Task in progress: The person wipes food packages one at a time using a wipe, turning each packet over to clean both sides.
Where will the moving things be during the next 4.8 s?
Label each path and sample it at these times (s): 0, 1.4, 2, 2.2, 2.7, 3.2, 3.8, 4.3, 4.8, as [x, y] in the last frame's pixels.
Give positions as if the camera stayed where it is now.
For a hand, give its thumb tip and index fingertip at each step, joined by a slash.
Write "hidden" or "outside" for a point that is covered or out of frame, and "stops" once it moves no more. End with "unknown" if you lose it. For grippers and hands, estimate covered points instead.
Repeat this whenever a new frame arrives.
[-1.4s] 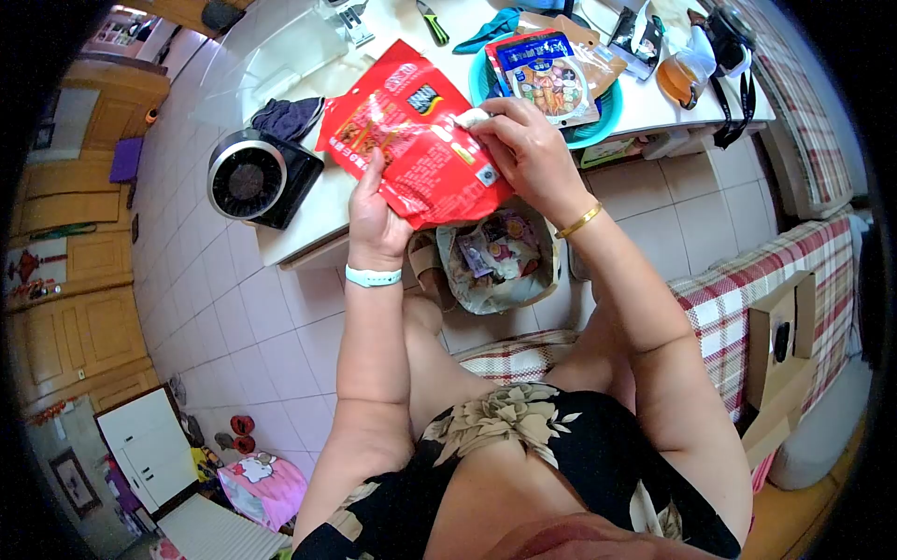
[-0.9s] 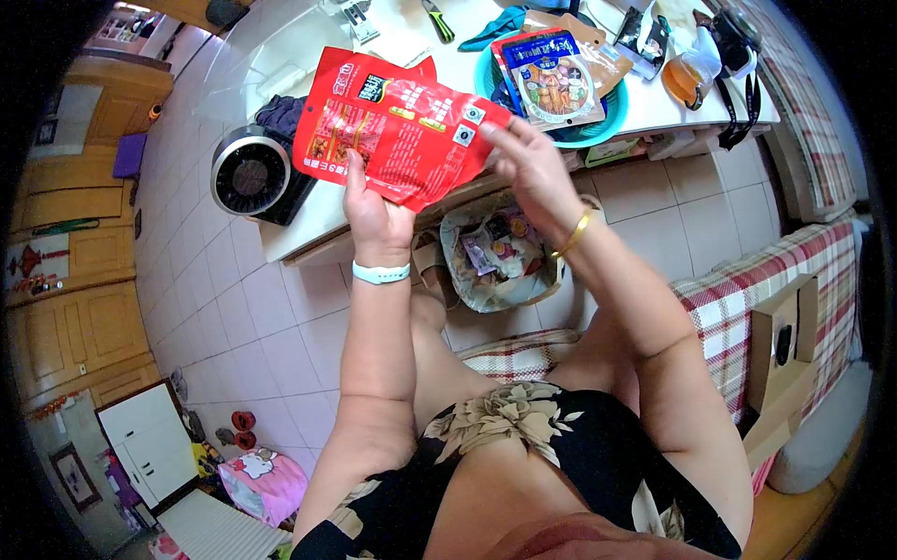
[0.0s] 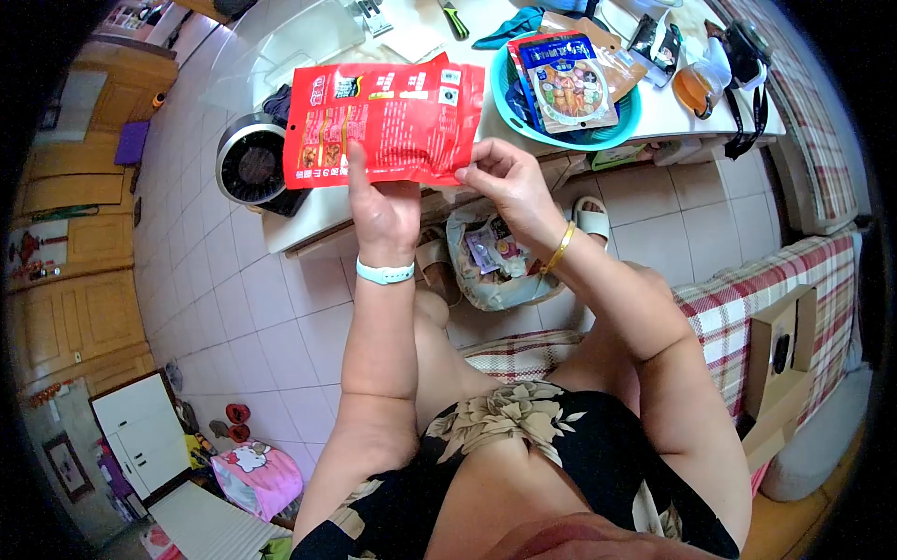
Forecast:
red food packet with braised pork picture: [384, 123] [382, 112] [380, 126] [405, 119] [416, 113] [405, 111] [457, 133] [461, 165] [498, 128]
crumpled white wipe: hidden [477, 98] [469, 101] [471, 115] [473, 106] [476, 97] [495, 86] [524, 99] [531, 118]
left hand: [348, 143]/[368, 116] [412, 145]/[415, 116] [400, 150]/[407, 125] [375, 146]/[419, 112] [433, 140]/[446, 110] [423, 141]/[445, 115] [431, 147]/[472, 131] [420, 146]/[446, 136] [453, 152]/[478, 142]
right hand: [458, 174]/[460, 164] [473, 154]/[470, 120] [480, 161]/[460, 124] [485, 149]/[481, 127] [506, 119]/[503, 109] [489, 139]/[483, 106] [520, 114]/[498, 91] [545, 113]/[532, 104] [550, 92]/[540, 84]

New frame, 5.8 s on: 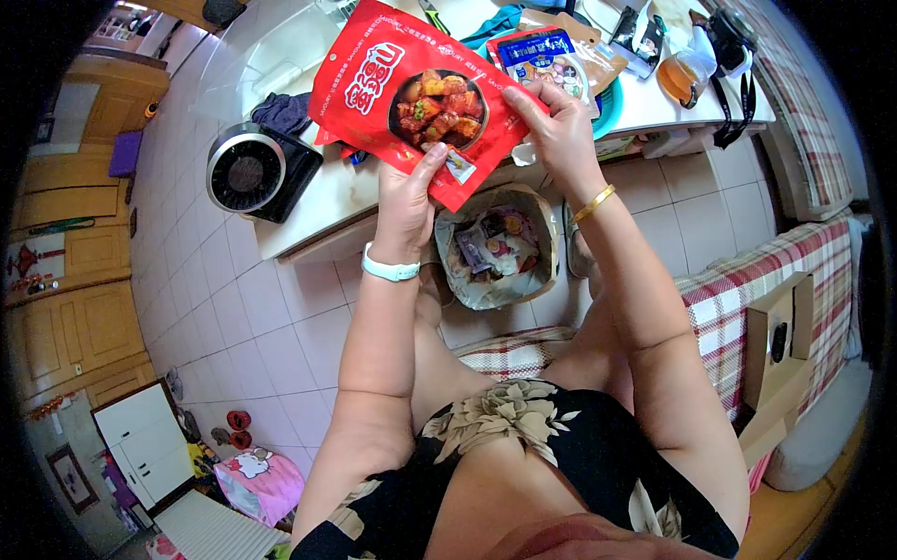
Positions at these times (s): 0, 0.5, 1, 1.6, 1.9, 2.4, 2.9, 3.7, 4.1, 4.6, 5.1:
red food packet with braised pork picture: [418, 104] [404, 110] [394, 110] [533, 67] stops
red food packet with braised pork picture: [324, 136] [324, 136] [324, 136] [324, 136] [366, 98] [420, 111] [440, 179] [447, 163] [431, 165] [456, 173] [460, 171]
crumpled white wipe: [524, 153] [461, 112] [515, 91] hidden hidden hidden [530, 182] [477, 103] [436, 126] [434, 119] [500, 87]
left hand: [446, 145]/[433, 116] [432, 138]/[427, 117] [418, 143]/[422, 125] [397, 115]/[393, 109] [403, 114]/[402, 101] [454, 152]/[456, 130] [392, 149]/[375, 117] [402, 139]/[439, 121] [386, 140]/[431, 120] [412, 147]/[448, 128] [412, 148]/[441, 132]
right hand: [504, 95]/[508, 106] [489, 143]/[464, 113] [525, 104]/[511, 84] [577, 75]/[594, 68] [557, 71]/[565, 63] [457, 112]/[455, 123] [484, 150]/[470, 156] [494, 98]/[490, 77] [464, 136]/[437, 114] [448, 143]/[435, 125] [507, 97]/[505, 90]

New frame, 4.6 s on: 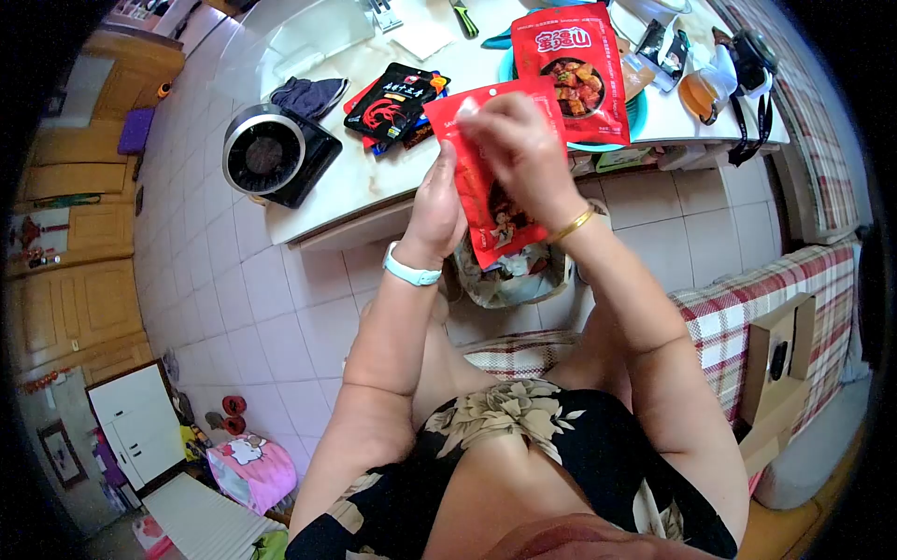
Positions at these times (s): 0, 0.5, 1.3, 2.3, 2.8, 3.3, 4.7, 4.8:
red food packet with braised pork picture: [495, 168] [495, 168] [472, 148] [467, 152] [410, 125] [394, 123] stops
crumpled white wipe: [468, 113] [534, 88] [432, 173] [496, 99] [440, 200] [497, 157] [447, 150] [426, 168]
left hand: [443, 140]/[478, 124] [444, 140]/[471, 127] [407, 135]/[443, 120] [393, 130]/[438, 112] [339, 139]/[371, 114] [307, 146]/[343, 108] [368, 136]/[399, 111] [348, 138]/[400, 112]
right hand: [480, 139]/[469, 119] [541, 99]/[539, 91] [451, 198]/[440, 188] [523, 112]/[519, 101] [457, 225]/[451, 219] [490, 140]/[484, 136] [448, 209]/[432, 170] [437, 226]/[415, 191]

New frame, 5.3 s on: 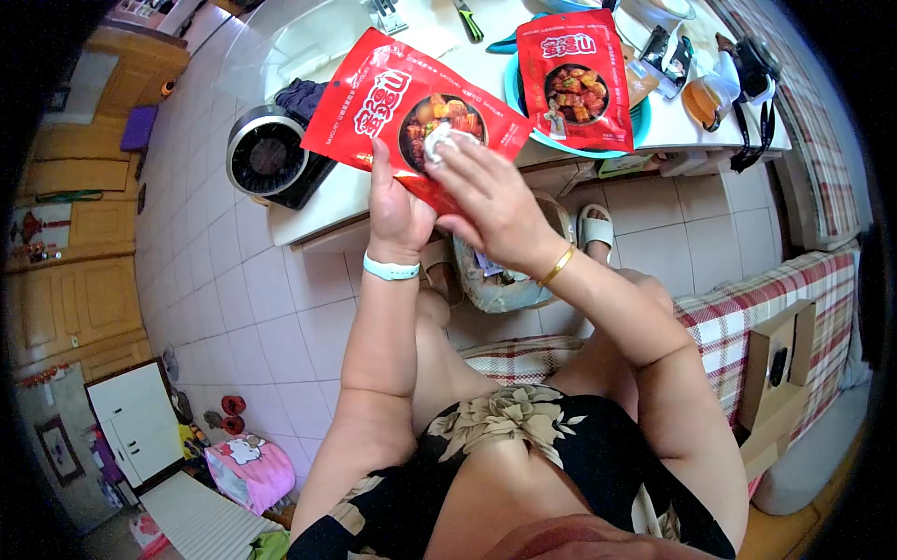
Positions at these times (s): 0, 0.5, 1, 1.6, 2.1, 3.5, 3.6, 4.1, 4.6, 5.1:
red food packet with braised pork picture: [413, 120] [425, 133] [465, 141] [424, 124] [446, 139] [476, 169] [473, 179] [477, 172] [474, 171] [457, 150]
crumpled white wipe: [442, 144] [486, 105] [458, 129] [425, 161] [461, 120] [499, 79] [479, 99] [449, 115] [501, 101] [529, 88]
left hand: [371, 135]/[427, 111] [384, 135]/[437, 111] [421, 140]/[457, 124] [381, 161]/[445, 136] [404, 146]/[454, 118] [414, 151]/[467, 122] [419, 148]/[472, 121] [400, 147]/[453, 106] [404, 145]/[445, 106] [359, 155]/[422, 112]
right hand: [445, 219]/[435, 162] [471, 172]/[479, 117] [522, 119]/[513, 115] [443, 217]/[432, 182] [485, 166]/[466, 135] [518, 117]/[502, 81] [499, 138]/[482, 102] [480, 153]/[461, 125] [520, 116]/[500, 95] [523, 102]/[506, 106]

